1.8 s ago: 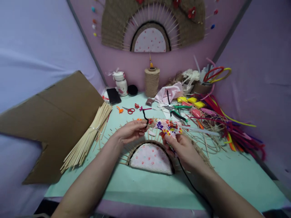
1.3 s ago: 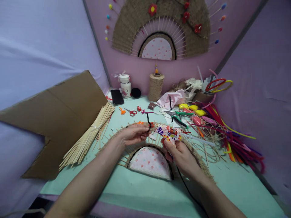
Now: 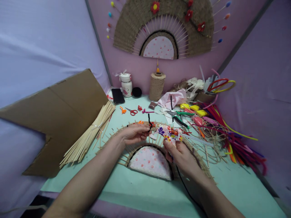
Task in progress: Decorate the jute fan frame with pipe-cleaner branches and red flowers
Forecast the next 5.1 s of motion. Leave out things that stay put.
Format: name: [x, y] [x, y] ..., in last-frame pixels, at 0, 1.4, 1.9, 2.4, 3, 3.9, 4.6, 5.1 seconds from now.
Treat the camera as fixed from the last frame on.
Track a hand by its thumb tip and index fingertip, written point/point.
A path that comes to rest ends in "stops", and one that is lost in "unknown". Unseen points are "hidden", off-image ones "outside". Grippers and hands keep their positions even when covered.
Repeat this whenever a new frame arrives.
bent black pipe-cleaner branch: [150, 122] [150, 123] [153, 128] [154, 129] [154, 129] [149, 120] stops
left hand: [152, 129]/[150, 130] [151, 130]/[149, 130] [155, 134]/[151, 134] [155, 136]/[153, 135] [156, 136]/[153, 136] [151, 126]/[150, 124] [151, 124]/[149, 123] [151, 124]/[148, 123]
right hand: [165, 140]/[162, 149] [165, 139]/[169, 153] unknown

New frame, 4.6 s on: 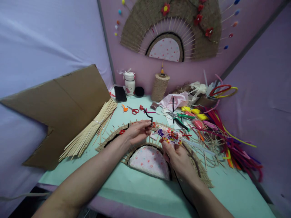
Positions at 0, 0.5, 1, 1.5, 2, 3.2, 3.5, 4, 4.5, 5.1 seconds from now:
floral-patterned glue gun: [167, 134] [167, 135] [208, 151] hidden hidden hidden hidden hidden hidden hidden
bent black pipe-cleaner branch: [151, 118] [151, 118] [146, 112] [147, 125] [147, 126] [147, 126] [145, 126] [145, 125] [144, 125] [140, 125]
left hand: [153, 123]/[151, 122] [153, 124]/[151, 123] [146, 116]/[144, 116] [143, 123]/[142, 125] [142, 125]/[141, 125] [142, 124]/[141, 123] [141, 123]/[141, 123] [141, 122]/[140, 123] [141, 122]/[140, 122] [133, 123]/[134, 122]
right hand: [163, 140]/[160, 147] [162, 140]/[160, 148] [200, 158]/[196, 157] unknown

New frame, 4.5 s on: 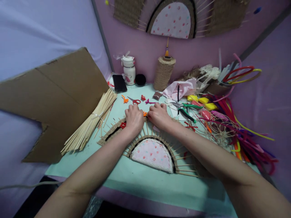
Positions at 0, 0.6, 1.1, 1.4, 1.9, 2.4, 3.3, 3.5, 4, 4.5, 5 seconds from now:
bent black pipe-cleaner branch: [146, 117] [142, 118] hidden hidden hidden [143, 117] hidden hidden [153, 117] [149, 116] [142, 115]
left hand: [142, 114]/[142, 114] [133, 116]/[134, 115] [137, 119]/[138, 118] [135, 117]/[139, 116] [134, 118]/[140, 117] [138, 117]/[142, 116] [146, 121]/[148, 120] [146, 120]/[148, 120] [147, 121]/[151, 119] [141, 115]/[145, 113] [106, 101]/[109, 97]
right hand: [148, 116]/[150, 118] [146, 119]/[146, 120] [143, 118]/[143, 117] [141, 115]/[142, 116] [140, 115]/[141, 116] [154, 118]/[152, 119] [156, 124]/[154, 121] [154, 125]/[153, 121] [162, 119]/[159, 116] [171, 122]/[169, 119] [155, 129]/[151, 121]

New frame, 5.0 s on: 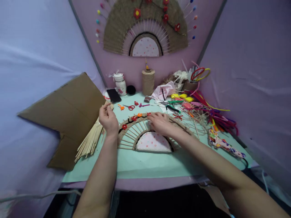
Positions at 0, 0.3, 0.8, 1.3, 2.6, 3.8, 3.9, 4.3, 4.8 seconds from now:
left hand: [110, 106]/[111, 104] [99, 110]/[97, 105] [120, 121]/[127, 119] [124, 122]/[130, 121] [126, 121]/[130, 121] [123, 122]/[128, 120] [123, 122]/[128, 121] [124, 121]/[129, 121] [125, 120]/[129, 120]
right hand: [151, 122]/[146, 118] [147, 121]/[141, 116] [148, 123]/[143, 115] [149, 121]/[146, 118] [147, 119]/[147, 120] [156, 144]/[160, 148] [152, 151]/[156, 154] [143, 172]/[146, 172] [142, 171]/[145, 171]

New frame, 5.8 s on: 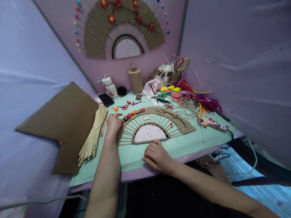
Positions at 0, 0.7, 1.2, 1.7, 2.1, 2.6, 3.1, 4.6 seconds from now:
left hand: [118, 119]/[122, 115] [118, 118]/[121, 115] [102, 110]/[106, 111] [85, 115]/[96, 116] [88, 115]/[94, 115] [98, 114]/[100, 114] [116, 97]/[116, 96] [123, 118]/[123, 120]
right hand: [142, 159]/[146, 159] [142, 159]/[145, 159] [141, 159]/[146, 160] [143, 167]/[148, 163] [140, 164]/[146, 163] [133, 163]/[139, 163] [141, 147]/[145, 150] [140, 145]/[147, 150]

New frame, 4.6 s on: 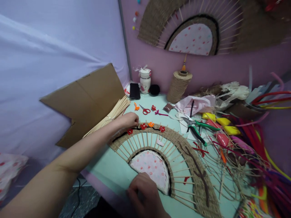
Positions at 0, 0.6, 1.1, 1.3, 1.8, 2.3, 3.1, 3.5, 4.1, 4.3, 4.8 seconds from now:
short red pipe-cleaner piece: hidden hidden hidden hidden hidden [184, 146] [158, 140] [155, 140] [152, 139] [153, 145] [155, 142]
short red pipe-cleaner piece: hidden hidden hidden hidden hidden hidden hidden hidden [201, 135] [163, 155] [159, 153]
left hand: [137, 124]/[137, 125] [137, 126]/[137, 129] [138, 118]/[136, 118] [145, 118]/[144, 117] [161, 139]/[165, 135] [163, 143]/[167, 138] [154, 142]/[158, 142] [153, 140]/[156, 142] [155, 141]/[156, 140] [157, 145]/[158, 140] [156, 145]/[162, 143]
right hand: [128, 188]/[133, 198] [121, 185]/[127, 190] outside [187, 217]/[184, 210] [207, 151]/[204, 150] [195, 152]/[190, 152] [202, 141]/[199, 141] [197, 140]/[195, 140] [208, 132]/[208, 129] [163, 146]/[167, 141] [159, 147]/[167, 141]

